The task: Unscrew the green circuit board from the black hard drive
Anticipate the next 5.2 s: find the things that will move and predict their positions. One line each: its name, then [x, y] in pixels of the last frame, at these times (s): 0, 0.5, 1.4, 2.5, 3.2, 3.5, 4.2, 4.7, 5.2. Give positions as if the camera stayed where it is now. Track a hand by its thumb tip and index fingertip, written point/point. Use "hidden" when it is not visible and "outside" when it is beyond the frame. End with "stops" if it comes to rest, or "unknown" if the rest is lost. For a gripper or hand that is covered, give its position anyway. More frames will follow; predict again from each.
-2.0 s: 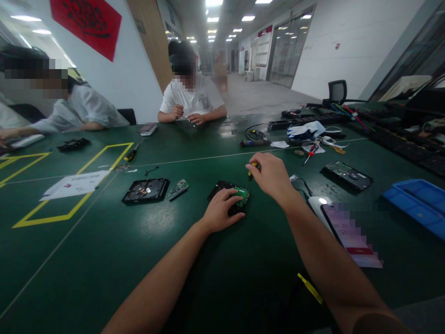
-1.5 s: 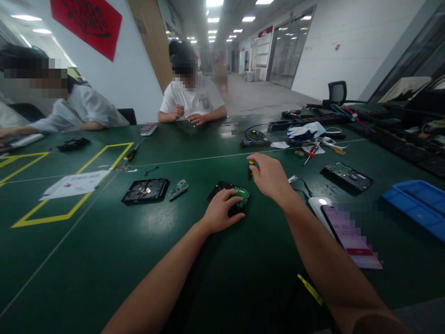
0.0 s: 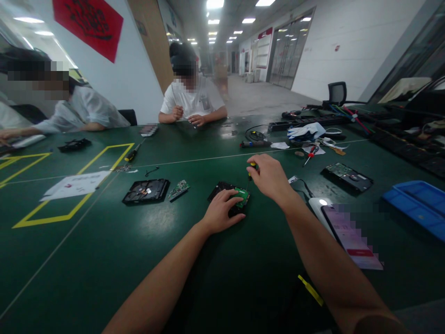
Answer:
left hand: [243, 216]/[244, 199] [243, 216]/[245, 199] [243, 216]/[244, 199] [243, 216]/[244, 199] [243, 217]/[244, 199] [243, 216]/[244, 199] [236, 203]/[243, 199] [236, 204]/[243, 199] [240, 209]/[244, 199]

